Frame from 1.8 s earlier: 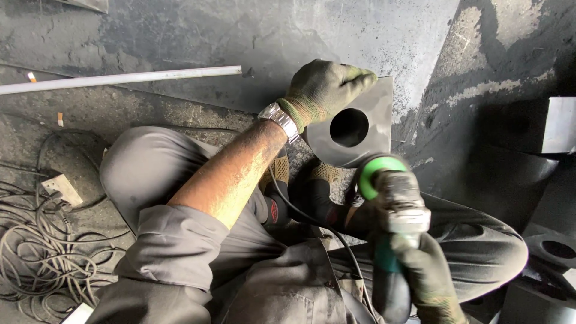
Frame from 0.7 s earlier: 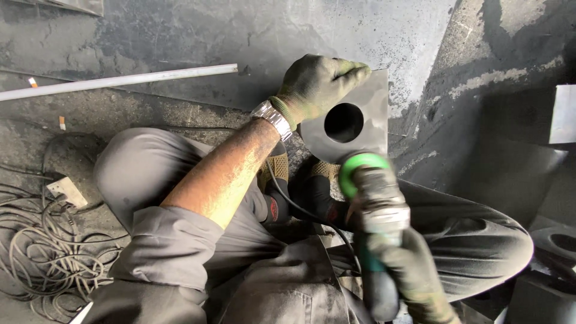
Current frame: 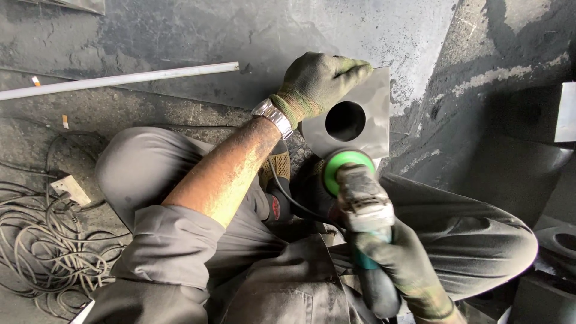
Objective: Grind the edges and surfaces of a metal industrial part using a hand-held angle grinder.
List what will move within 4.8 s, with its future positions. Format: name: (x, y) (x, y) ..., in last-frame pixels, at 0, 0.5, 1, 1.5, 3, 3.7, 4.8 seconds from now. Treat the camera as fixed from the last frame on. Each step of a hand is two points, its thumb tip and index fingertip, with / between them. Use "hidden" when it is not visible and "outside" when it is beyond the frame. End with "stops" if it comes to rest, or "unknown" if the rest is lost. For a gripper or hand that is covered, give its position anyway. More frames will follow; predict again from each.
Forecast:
angle grinder with green disc: (367, 225) (402, 229) (404, 227) (409, 228) (385, 212) (438, 226) (431, 216)
left hand: (367, 74)/(365, 69) (367, 74)/(364, 71) (366, 72)/(362, 68) (366, 72)/(362, 69) (364, 73)/(360, 69) (362, 65)/(346, 78) (302, 73)/(293, 72)
right hand: (363, 247)/(359, 223) (399, 244)/(390, 228) (411, 249)/(400, 229) (409, 247)/(400, 228) (383, 228)/(377, 213) (444, 239)/(428, 227) (444, 227)/(422, 209)

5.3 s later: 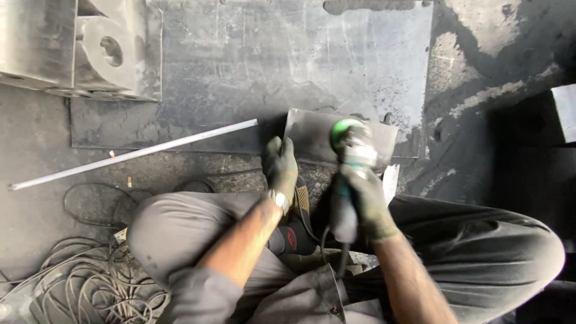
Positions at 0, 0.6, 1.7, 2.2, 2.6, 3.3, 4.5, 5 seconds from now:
angle grinder with green disc: (352, 171) (279, 142) (354, 152) (350, 152) (449, 171) (497, 198) (460, 188) (451, 188)
arched metal block with bore: (335, 140) (335, 140) (335, 140) (335, 140) (335, 140) (320, 142) (309, 120) (298, 124)
left hand: (288, 138)/(283, 142) (267, 153)/(274, 155) (340, 156)/(342, 162) (339, 157)/(336, 163) (398, 170)/(389, 170) (356, 165)/(344, 168) (334, 164)/(329, 140) (324, 165)/(312, 136)
right hand: (345, 171)/(343, 169) (269, 137)/(275, 134) (348, 144)/(346, 146) (348, 145)/(345, 146) (463, 159)/(441, 158) (519, 194)/(490, 181) (470, 184)/(450, 181) (460, 182)/(443, 177)

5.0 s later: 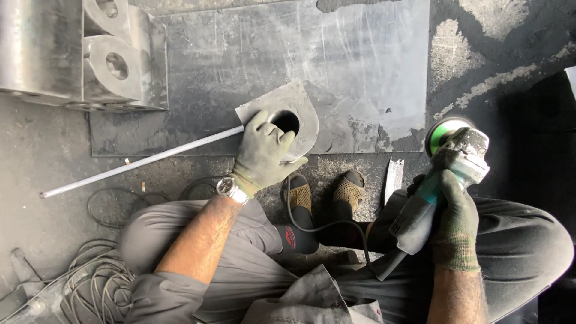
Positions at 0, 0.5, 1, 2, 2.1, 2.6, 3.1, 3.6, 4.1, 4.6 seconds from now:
angle grinder with green disc: (441, 182) (434, 186) (437, 185) (391, 220) (368, 221) (317, 217) (368, 214) (365, 214) (404, 222) (353, 214)
arched metal block with bore: (282, 122) (298, 125) (320, 129) (326, 122) stops
left hand: (307, 161)/(292, 134) (320, 170)/(306, 117) (368, 135)/(337, 126) (336, 210)/(331, 209) (333, 262)/(343, 258) (329, 268)/(323, 273) (363, 264)/(361, 266) (363, 269)/(358, 265) (391, 277)/(379, 270) (358, 266)/(348, 258)
right hand: (449, 176)/(435, 171) (442, 177)/(427, 174) (445, 177)/(430, 175) (389, 224)/(386, 218) (360, 227)/(360, 221) (303, 222)/(305, 217) (363, 214)/(360, 212) (360, 217)/(358, 214) (405, 226)/(397, 224) (344, 216)/(343, 205)

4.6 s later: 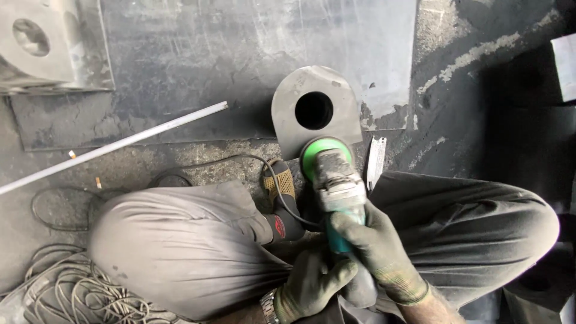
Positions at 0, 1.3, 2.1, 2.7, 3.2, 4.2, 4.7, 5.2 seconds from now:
angle grinder with green disc: (344, 214) (341, 220) (360, 196) (334, 211) (370, 208) (383, 205) (370, 212) (361, 209)
left hand: (351, 271)/(339, 259) (352, 277)/(346, 260) (367, 256)/(355, 265) (339, 270)/(331, 251) (365, 267)/(361, 262) (374, 266)/(356, 275) (362, 278)/(369, 278) (352, 275)/(359, 272)
right hand: (336, 220)/(332, 203) (337, 225)/(333, 210) (354, 201)/(348, 192) (327, 216)/(327, 206) (365, 215)/(360, 211) (386, 212)/(380, 204) (368, 220)/(365, 210) (359, 218)/(357, 208)

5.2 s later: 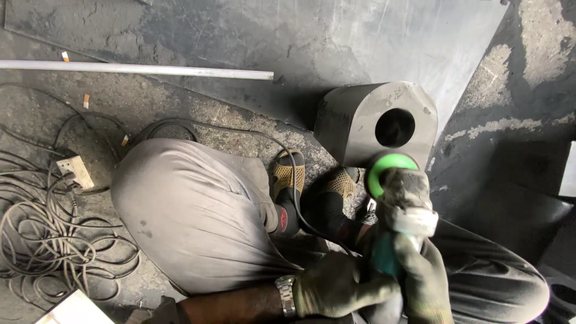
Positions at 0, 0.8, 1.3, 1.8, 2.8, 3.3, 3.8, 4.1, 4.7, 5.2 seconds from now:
angle grinder with green disc: (401, 234) (378, 211) (451, 266) (410, 257) (370, 237) (383, 237) (391, 246) (404, 248) (391, 252) (433, 249)
left hand: (384, 297)/(382, 293) (375, 271)/(366, 276) (360, 196)/(357, 194) (377, 110)/(378, 72) (386, 122)/(407, 88) (385, 122)/(407, 86) (382, 122)/(409, 88) (385, 122)/(410, 86) (381, 118)/(409, 84) (383, 100)/(391, 67)
right hand: (398, 242)/(390, 229) (377, 223)/(369, 214) (452, 286)/(440, 254) (396, 268)/(394, 260) (361, 254)/(362, 236) (374, 254)/(373, 233) (375, 264)/(375, 245) (390, 264)/(389, 249) (378, 266)/(379, 242) (424, 271)/(419, 258)

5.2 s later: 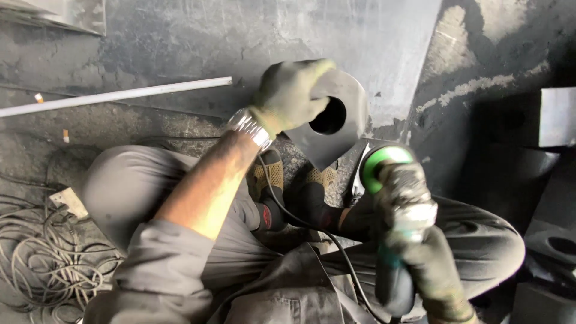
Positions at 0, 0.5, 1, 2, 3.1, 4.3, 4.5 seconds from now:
angle grinder with green disc: (403, 225) (344, 238) (368, 223) (364, 230) (379, 208) (358, 228) (352, 234)
arched metal block with bore: (326, 117) (335, 123) (334, 124) (333, 126) (333, 122) (332, 121) (327, 119)
left hand: (326, 89)/(327, 56) (340, 105)/(359, 69) (339, 105)/(357, 71) (351, 87)/(353, 76) (350, 77)/(352, 75) (339, 68)/(332, 73) (319, 112)/(289, 65)
right hand: (397, 247)/(392, 236) (330, 257)/(330, 235) (362, 247)/(359, 225) (351, 246)/(351, 227) (368, 227)/(367, 213) (346, 245)/(346, 230) (337, 249)/(338, 228)

